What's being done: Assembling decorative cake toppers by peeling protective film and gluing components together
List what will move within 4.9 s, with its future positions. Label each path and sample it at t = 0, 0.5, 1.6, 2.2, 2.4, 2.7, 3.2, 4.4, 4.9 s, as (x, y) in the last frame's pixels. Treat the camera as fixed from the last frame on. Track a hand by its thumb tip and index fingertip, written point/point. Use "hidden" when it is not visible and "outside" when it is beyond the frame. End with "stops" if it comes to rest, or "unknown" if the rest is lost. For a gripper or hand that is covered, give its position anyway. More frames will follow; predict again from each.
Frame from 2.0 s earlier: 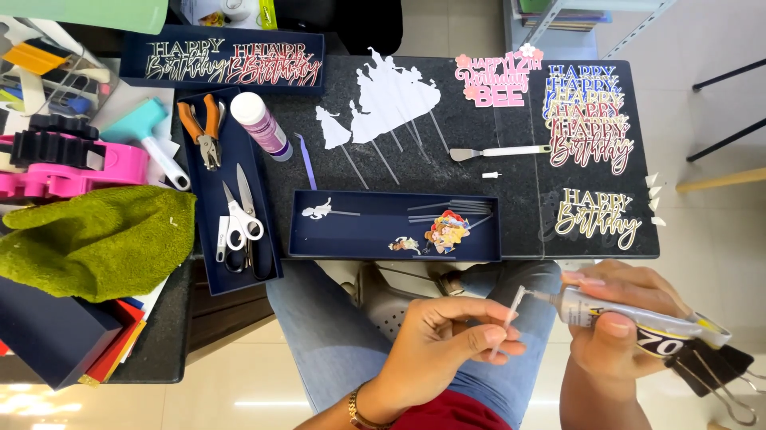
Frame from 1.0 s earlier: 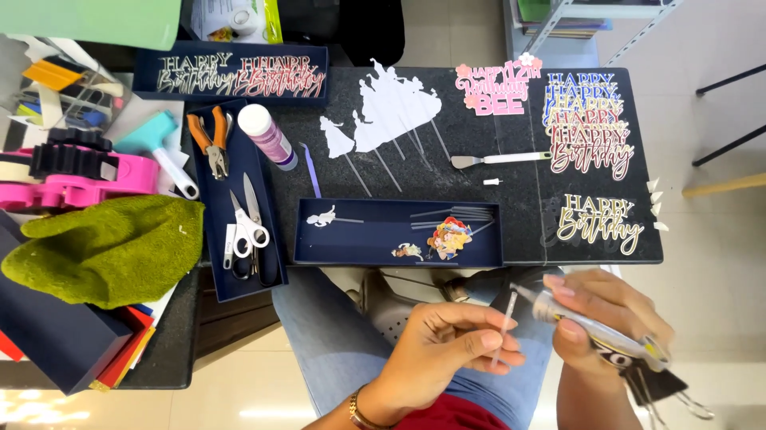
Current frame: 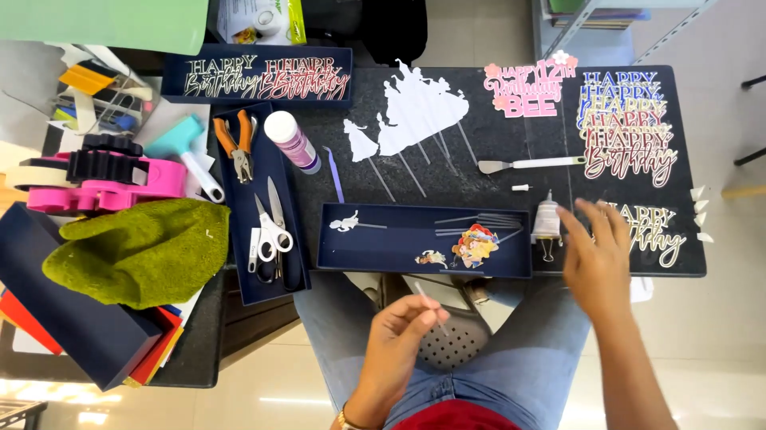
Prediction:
clear plastic stick: (431, 308) (485, 315) (527, 295) (524, 311) (523, 317) (529, 317) (518, 319) (509, 344) (507, 341)
green-dress princess cutout: (431, 258) (431, 258) (501, 284) (485, 308) (478, 299) (484, 305) (492, 313) stops
left hand: (435, 315)/(438, 308) (441, 279)/(435, 255) (479, 278)/(484, 283) (487, 322)/(483, 300) (476, 300)/(471, 277) (476, 304)/(484, 299) (486, 324)/(497, 298) (491, 335)/(504, 304) (497, 357)/(493, 293)
right hand: (572, 238)/(556, 215) (487, 327)/(477, 330) (504, 306)/(507, 286) (504, 322)/(508, 313) (511, 325)/(505, 297) (532, 332)/(506, 321) (527, 343)/(509, 331) (513, 354)/(496, 337) (512, 350)/(497, 335)

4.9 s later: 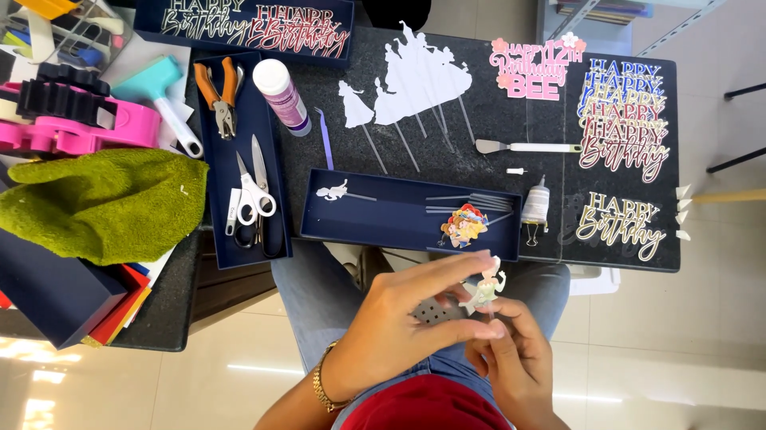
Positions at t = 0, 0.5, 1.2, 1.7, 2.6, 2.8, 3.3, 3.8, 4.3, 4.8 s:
clear plastic stick: (491, 315) (497, 310) hidden hidden (516, 288) (505, 293) (476, 281) (451, 271) (435, 269) (432, 262)
green-dress princess cutout: (485, 288) (484, 295) (483, 287) (481, 284) (520, 259) (508, 266) (484, 255) (452, 245) (436, 244) (438, 226)
left hand: (486, 328)/(488, 263) (467, 314)/(479, 272) (465, 294)/(484, 293) (466, 293)/(482, 287) (466, 284)/(473, 259) (482, 282)/(488, 256) (391, 256)/(395, 232) (313, 267)/(319, 247) (304, 265)/(309, 247) (290, 270)/(295, 253)
right hand: (495, 325)/(481, 309) (505, 319)/(507, 308) (498, 313)/(501, 303) (495, 308)/(498, 299) (518, 298)/(505, 297) (510, 304)/(494, 305) (486, 290)/(477, 294) (454, 277)/(443, 279) (433, 276)/(422, 277) (434, 259)/(424, 257)

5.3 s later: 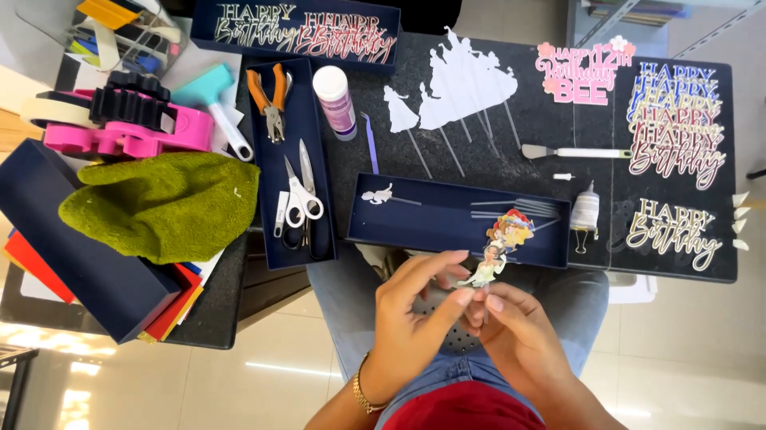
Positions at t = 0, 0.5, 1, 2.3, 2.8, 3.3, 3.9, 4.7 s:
clear plastic stick: (485, 301) (488, 311) (484, 302) (393, 227) stops
green-dress princess cutout: (486, 268) (487, 270) (482, 267) (368, 223) stops
left hand: (466, 289)/(465, 257) (480, 286)/(482, 262) (415, 273)/(424, 240) (297, 259)/(299, 242) (299, 256)/(301, 240) stops
right hand: (488, 300)/(478, 301) (491, 309)/(477, 305) (484, 299)/(473, 293) (386, 218)/(386, 211) (396, 195)/(397, 196) (395, 197)/(396, 198) (398, 211)/(401, 212) (400, 216)/(401, 216)

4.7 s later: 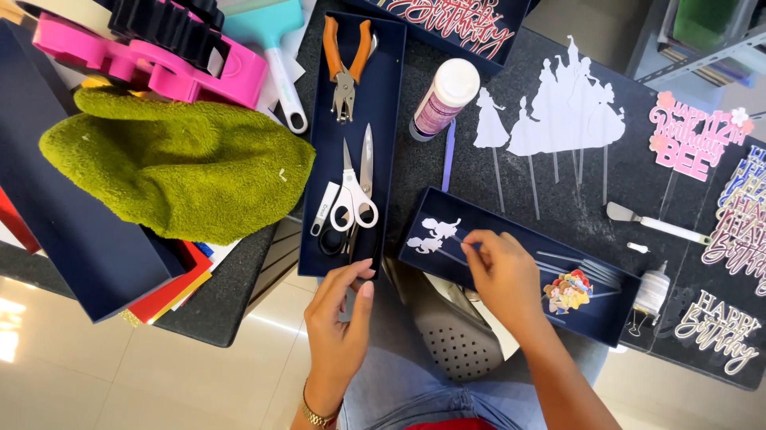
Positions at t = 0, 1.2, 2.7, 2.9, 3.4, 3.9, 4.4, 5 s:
small princess topper on a stick: (440, 227) (628, 317) (430, 230) stops
small white-backed princess cutout: hidden hidden hidden hidden hidden (580, 307) (573, 331) (546, 295)
left hand: (369, 285)/(373, 264) (640, 349)/(649, 329) (354, 261)/(361, 242) (350, 261)/(357, 242) (389, 278)/(392, 261) (558, 327)/(568, 314) (561, 329)/(559, 307) (532, 294)/(541, 275)
right hand: (467, 250)/(467, 249) (580, 346)/(559, 328) (459, 242)/(463, 240) (457, 242)/(460, 239) (543, 283)/(550, 275) (586, 312)/(596, 310) (583, 338)/(592, 336) (543, 288)/(555, 274)

